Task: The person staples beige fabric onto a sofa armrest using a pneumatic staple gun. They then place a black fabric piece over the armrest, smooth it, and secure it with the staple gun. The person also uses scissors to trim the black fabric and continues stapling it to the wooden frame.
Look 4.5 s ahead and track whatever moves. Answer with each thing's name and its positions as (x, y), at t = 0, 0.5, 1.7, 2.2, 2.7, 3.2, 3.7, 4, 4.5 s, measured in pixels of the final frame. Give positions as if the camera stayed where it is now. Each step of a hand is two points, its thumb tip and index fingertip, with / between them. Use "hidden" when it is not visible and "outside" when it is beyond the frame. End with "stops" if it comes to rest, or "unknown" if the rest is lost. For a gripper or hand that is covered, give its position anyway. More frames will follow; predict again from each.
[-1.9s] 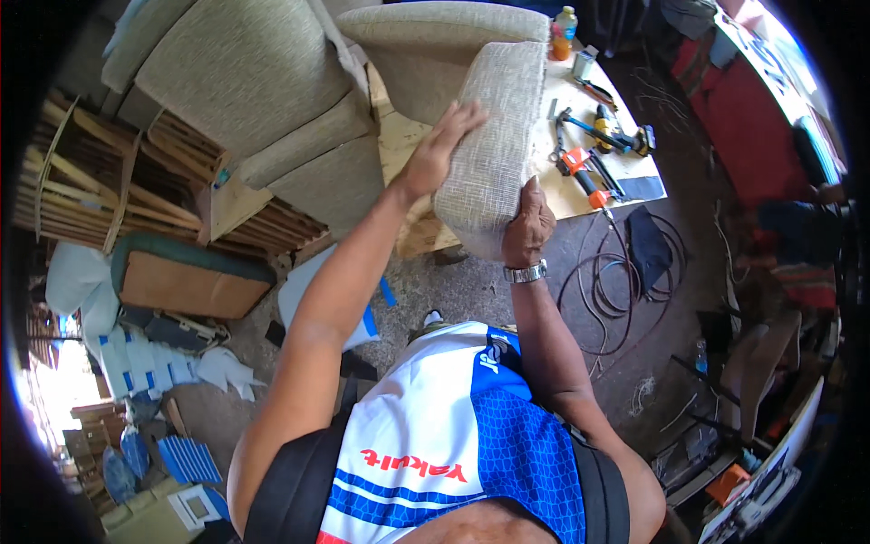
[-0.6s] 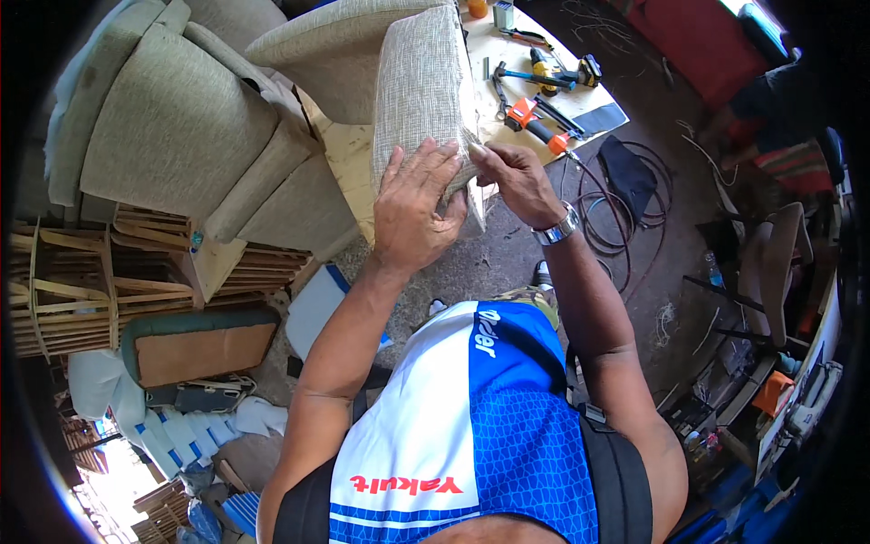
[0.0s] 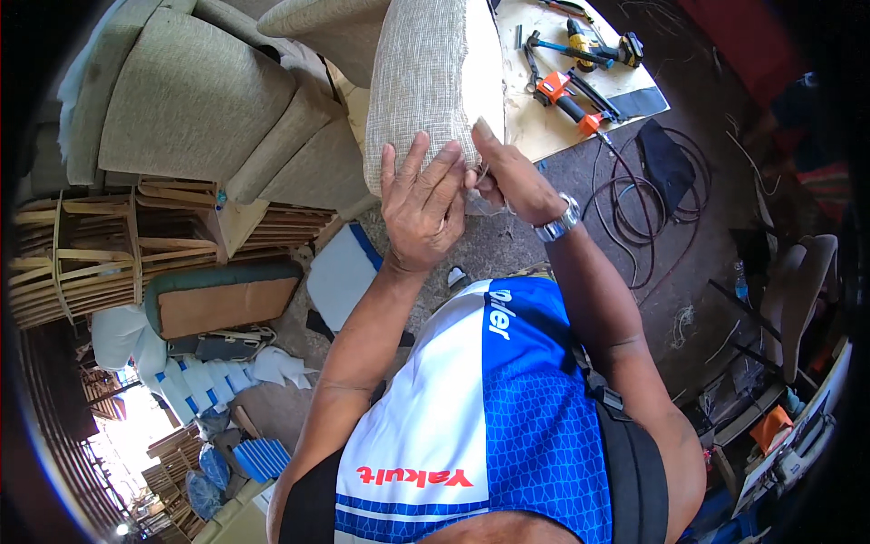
orange pneumatic staple gun: (563, 98) (563, 98) (563, 98) (563, 98) (561, 100) (572, 101) (525, 147) (528, 160) (538, 176)
left hand: (456, 184)/(464, 163) (350, 154)/(340, 132) (347, 87)/(357, 67) (428, 141)/(391, 111) (447, 191)/(427, 148) (448, 191)/(427, 137) (442, 181)/(431, 119) stops
right hand: (476, 128)/(479, 189) (474, 166)/(479, 183) (473, 174)/(481, 192) (468, 206)/(470, 211) (565, 126)/(577, 107) (570, 121)/(576, 125) (527, 182)/(527, 189) (531, 192)/(532, 201) (544, 209)/(540, 212)

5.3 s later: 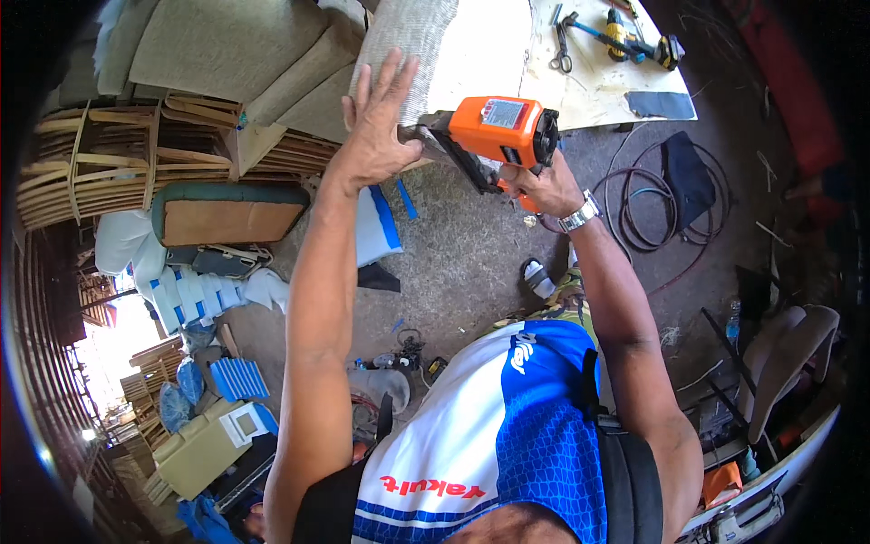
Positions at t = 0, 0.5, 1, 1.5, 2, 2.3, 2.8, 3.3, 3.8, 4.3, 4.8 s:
orange pneumatic staple gun: (498, 136) (631, 245) (657, 302) (526, 167) (501, 135) (503, 140) (576, 178) (618, 120) (602, 90) (608, 81) (608, 81)
left hand: (413, 139)/(418, 63) (138, 69)/(159, 11) (456, 42)/(453, 13) (417, 43)/(418, 19) (414, 50)/(417, 25) (413, 50)/(414, 30) (442, 88)/(420, 46) outside outside outside outside/(338, 25)
right hand: (499, 168)/(504, 168) (626, 271)/(637, 258) (647, 320)/(655, 317) (567, 160)/(540, 129) (546, 130)/(501, 98) (537, 121)/(503, 103) (596, 207)/(598, 170) (628, 165)/(635, 130) (624, 130)/(613, 103) (553, 56)/(553, 57) (530, 6)/(525, 3)

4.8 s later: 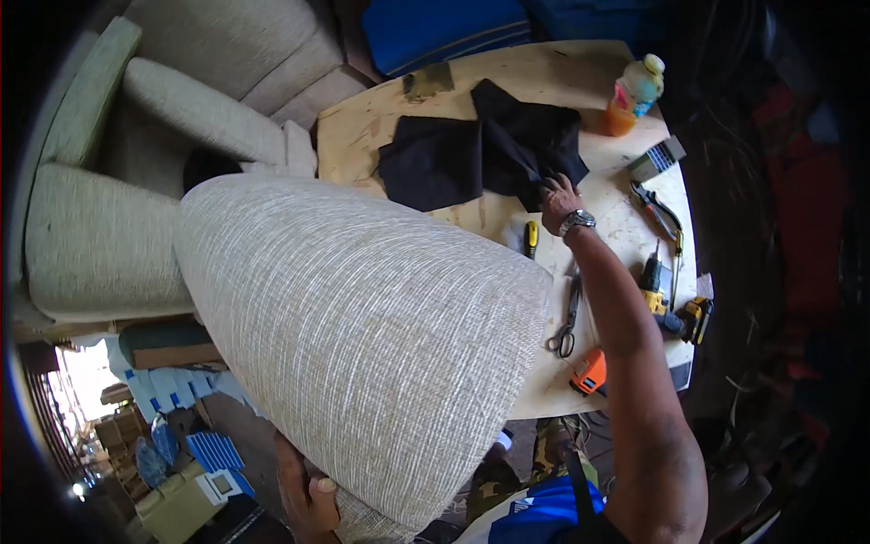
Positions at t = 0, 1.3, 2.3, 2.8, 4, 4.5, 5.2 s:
beige upholstered sofa section: (374, 340) (374, 340) (437, 370) (432, 305) stops
black fabric piece: (487, 152) (665, 303) outside outside (732, 455) hidden (499, 445)
yellow and black screwdriver: (530, 235) (617, 248) (620, 286) (621, 317) stops
left hand: (313, 472)/(281, 424) (336, 472)/(322, 435) (276, 446)/(316, 381) (281, 307)/(309, 285) (426, 461)/(392, 429) unknown
right hand: (545, 203)/(539, 190) (633, 273)/(631, 243) (641, 373)/(634, 347) (553, 334)/(579, 302) (748, 257)/(739, 226) unknown

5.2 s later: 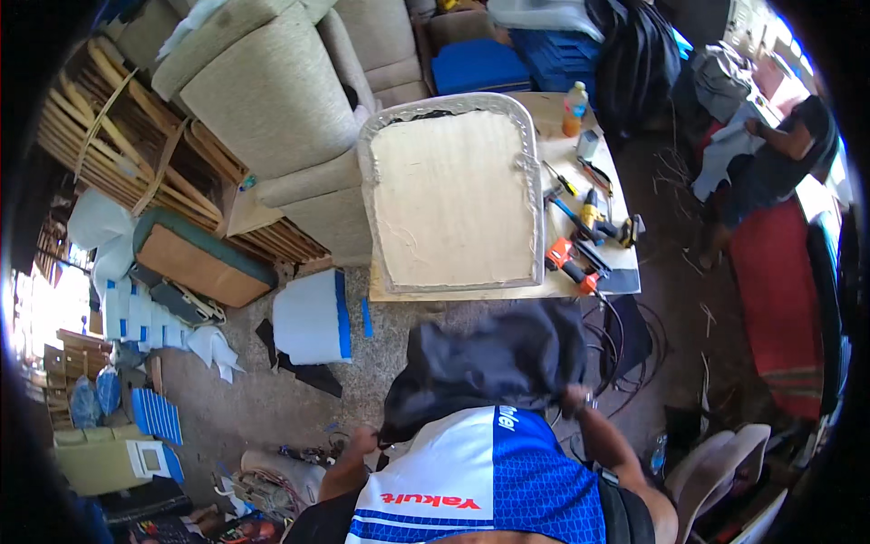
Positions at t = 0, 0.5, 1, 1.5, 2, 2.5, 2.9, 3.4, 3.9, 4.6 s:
black fabric piece: (487, 360) (408, 264) (468, 162) (468, 165) (458, 176) (464, 185) (480, 199) (469, 208) (493, 216) (484, 217)
left hand: (378, 436)/(376, 433) (372, 138)/(369, 132) (523, 97)/(519, 76) (391, 113)/(388, 124) (366, 128)/(360, 127) (387, 210)/(382, 207) (401, 275)/(395, 275) (400, 317)/(385, 310) (412, 309)/(401, 307) (395, 310)/(388, 312)
right hand: (560, 401)/(562, 399) (526, 315)/(535, 314) (551, 259)/(568, 236) (563, 115)/(565, 114) (559, 106)/(565, 108) (581, 183)/(591, 189) (548, 279)/(558, 286) (553, 287)/(557, 288) (575, 296)/(583, 297) (581, 318)/(586, 321)

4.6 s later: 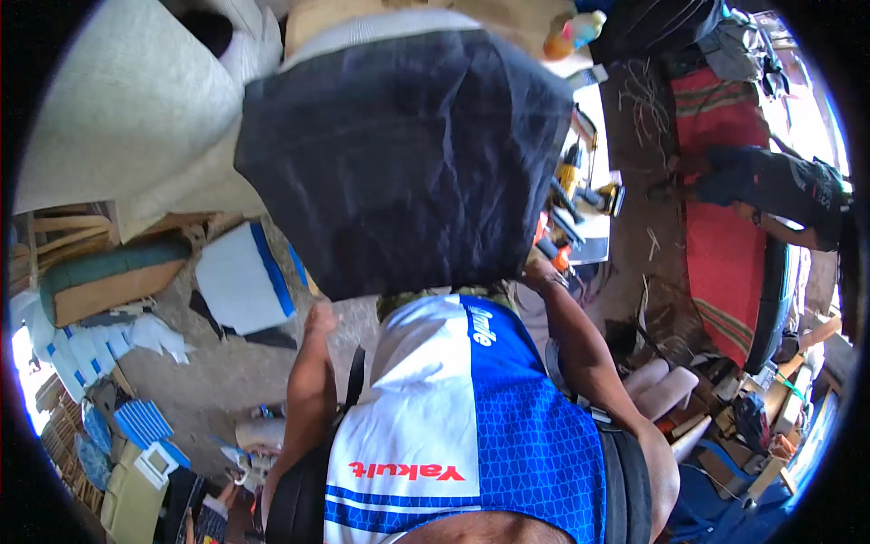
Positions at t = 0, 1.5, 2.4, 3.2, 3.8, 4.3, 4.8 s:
orange pneumatic staple gun: (546, 242) (546, 242) (546, 242) (546, 242) (535, 227) (578, 238) (566, 131)
black fabric piece: (408, 163) (388, 174) (391, 216) (425, 198) (471, 169) (447, 179) (405, 172)
left hand: (332, 303)/(323, 305) (225, 132)/(211, 140) (221, 179)/(221, 170) (502, 121)/(508, 81) (490, 100)/(466, 46) (496, 88)/(485, 51) (498, 87)/(489, 51)
right hand: (532, 272)/(535, 272) (561, 78)/(554, 64) (575, 138)/(573, 126) (542, 82)/(542, 82) (528, 257)/(539, 240) (565, 274)/(574, 259) (539, 192)/(551, 172)

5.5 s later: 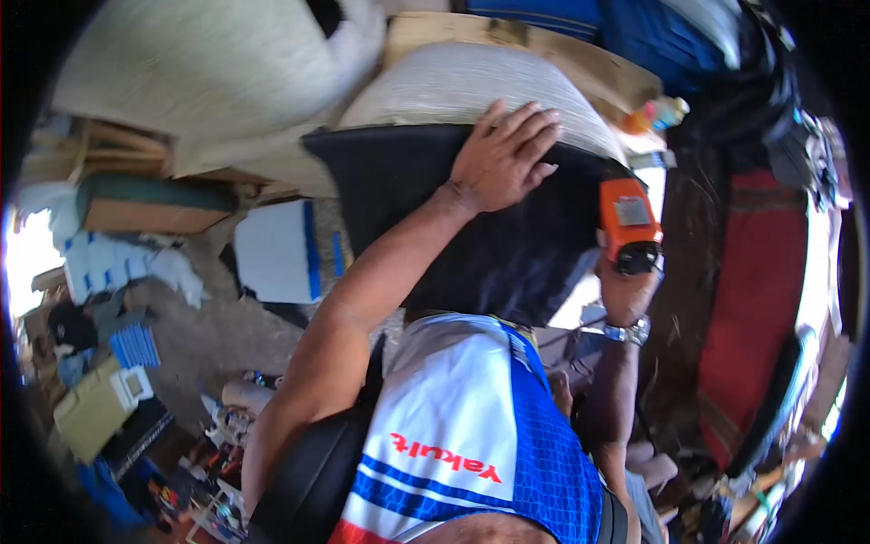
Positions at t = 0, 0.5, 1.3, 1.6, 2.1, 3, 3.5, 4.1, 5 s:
orange pneumatic staple gun: (628, 223) (618, 229) (592, 218) (546, 215) (481, 196) (339, 195) (343, 192) (518, 355) (599, 307)
black fabric piece: (469, 224) (463, 214) (467, 219) (458, 220) (448, 216) (436, 215) (444, 225) (484, 210) (458, 204)
left hand: (546, 166)/(551, 125) (358, 138)/(349, 123) (339, 115)/(340, 120) (343, 115)/(344, 120) (343, 115)/(347, 121) (350, 112)/(354, 118) (349, 109)/(353, 113) (334, 119)/(311, 104) (451, 296)/(451, 248)
right hand: (600, 240)/(621, 226) (612, 234)/(625, 228) (592, 233)/(605, 227) (564, 238)/(585, 227) (527, 223)/(549, 215) (443, 215)/(462, 201) (436, 220)/(448, 183) (505, 360)/(527, 343) (559, 299)/(563, 288)

